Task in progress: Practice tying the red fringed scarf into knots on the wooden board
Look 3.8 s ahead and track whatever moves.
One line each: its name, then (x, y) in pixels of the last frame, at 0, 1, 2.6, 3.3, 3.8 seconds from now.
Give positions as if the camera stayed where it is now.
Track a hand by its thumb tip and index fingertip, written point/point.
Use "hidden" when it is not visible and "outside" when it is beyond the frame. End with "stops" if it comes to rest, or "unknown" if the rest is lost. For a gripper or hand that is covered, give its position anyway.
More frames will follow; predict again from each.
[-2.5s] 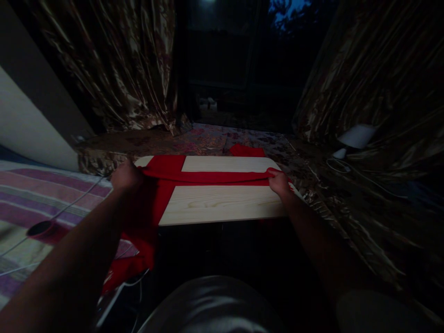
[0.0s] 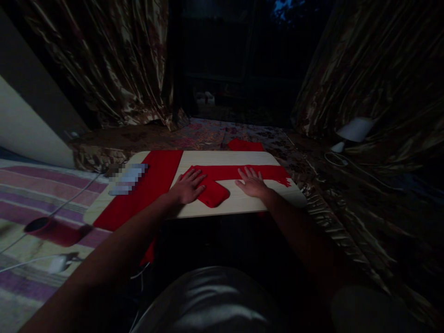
red fringed scarf: (223, 174) (213, 174) (219, 169) (217, 170) (215, 177)
left hand: (204, 186)/(205, 175) (193, 175)/(195, 168) (198, 179)/(199, 170) (199, 179)/(199, 170) (192, 175)/(198, 171)
right hand: (234, 182)/(238, 170) (208, 183)/(206, 175) (261, 164)/(260, 160) (240, 156)/(238, 144) (193, 200)/(192, 187)

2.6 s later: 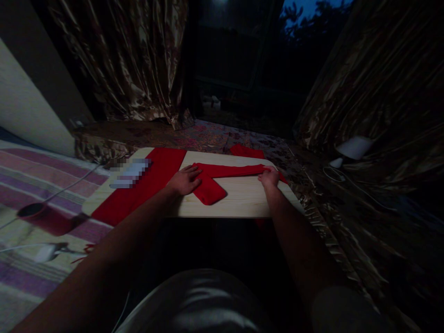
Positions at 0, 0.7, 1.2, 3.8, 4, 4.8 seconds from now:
left hand: (200, 180)/(201, 171) (200, 179)/(201, 171) (194, 175)/(200, 171) (176, 140)/(176, 137) (222, 189)/(228, 178) (215, 187)/(215, 179)
right hand: (262, 172)/(262, 167) (243, 161)/(242, 149) (193, 200)/(193, 187) unknown

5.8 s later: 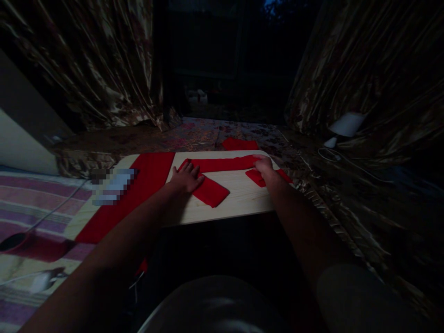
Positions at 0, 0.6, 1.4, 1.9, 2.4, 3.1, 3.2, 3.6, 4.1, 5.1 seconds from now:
red fringed scarf: (219, 166) (215, 170) (214, 175) (209, 185) (203, 190) (195, 191) (198, 194) (201, 193) (209, 192) (212, 189)
left hand: (203, 175)/(198, 165) (202, 177)/(199, 168) (209, 182)/(211, 177) (205, 175)/(211, 177) (199, 189)/(206, 170) (194, 165)/(199, 170) unknown
right hand: (254, 164)/(253, 156) (213, 184)/(208, 176) (250, 183)/(246, 176) (189, 238)/(172, 233) (206, 175)/(207, 168) (192, 211)/(182, 210) (209, 185)/(197, 183) (216, 182)/(202, 179) (229, 170)/(222, 167) (202, 232)/(199, 222)

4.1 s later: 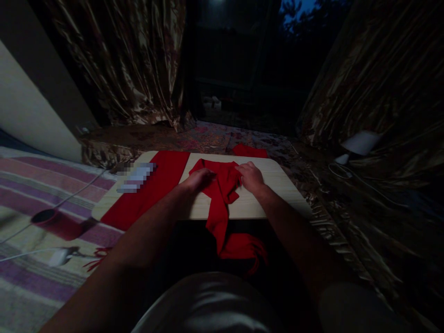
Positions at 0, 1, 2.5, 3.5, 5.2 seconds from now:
red fringed scarf: (219, 192) (224, 190) (236, 175) (224, 194) (224, 195)
left hand: (211, 172)/(214, 173) (212, 189)/(213, 186) (205, 164)/(206, 161) (208, 170)/(206, 164) (213, 180)/(216, 172)
right hand: (240, 175)/(234, 170) (213, 229)/(210, 220) (243, 191)/(239, 191) (240, 184)/(234, 183) (238, 190)/(233, 183)

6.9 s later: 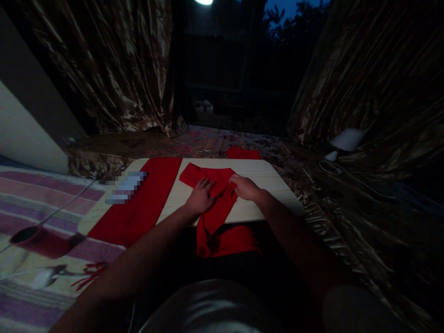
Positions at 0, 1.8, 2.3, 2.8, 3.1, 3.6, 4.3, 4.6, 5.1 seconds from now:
left hand: (214, 198)/(216, 183) (210, 183)/(211, 178) (218, 190)/(218, 181) (220, 184)/(215, 177) (218, 176)/(215, 173) (213, 190)/(204, 187) (215, 193)/(212, 187) (219, 189)/(217, 187) (201, 194)/(198, 200)
right hand: (238, 188)/(229, 185) (223, 174)/(219, 170) (212, 186)/(211, 183) (216, 188)/(212, 183) (219, 183)/(224, 183) (227, 188)/(229, 184) (225, 180)/(224, 179) (228, 183)/(224, 174) (230, 180)/(231, 177)

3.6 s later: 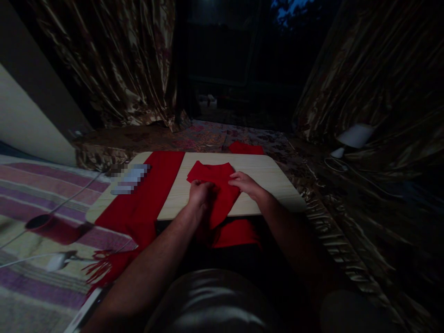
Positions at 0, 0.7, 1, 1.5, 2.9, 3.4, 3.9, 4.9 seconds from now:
red fringed scarf: (219, 192) (219, 193) (219, 195) (217, 194) (222, 180) (222, 180) (223, 179) (221, 177)
left hand: (215, 184)/(206, 181) (216, 187)/(214, 181) (221, 183)/(219, 181) (203, 187)/(200, 193) (209, 164)/(199, 153) (208, 165)/(200, 150) (209, 162)/(203, 154) (205, 164)/(204, 151)
right hand: (229, 183)/(231, 179) (227, 175)/(226, 173) (230, 177)/(226, 168) (232, 174)/(234, 172) (230, 162)/(230, 165) (220, 159)/(220, 157) (222, 157)/(224, 154) (225, 159)/(227, 154)

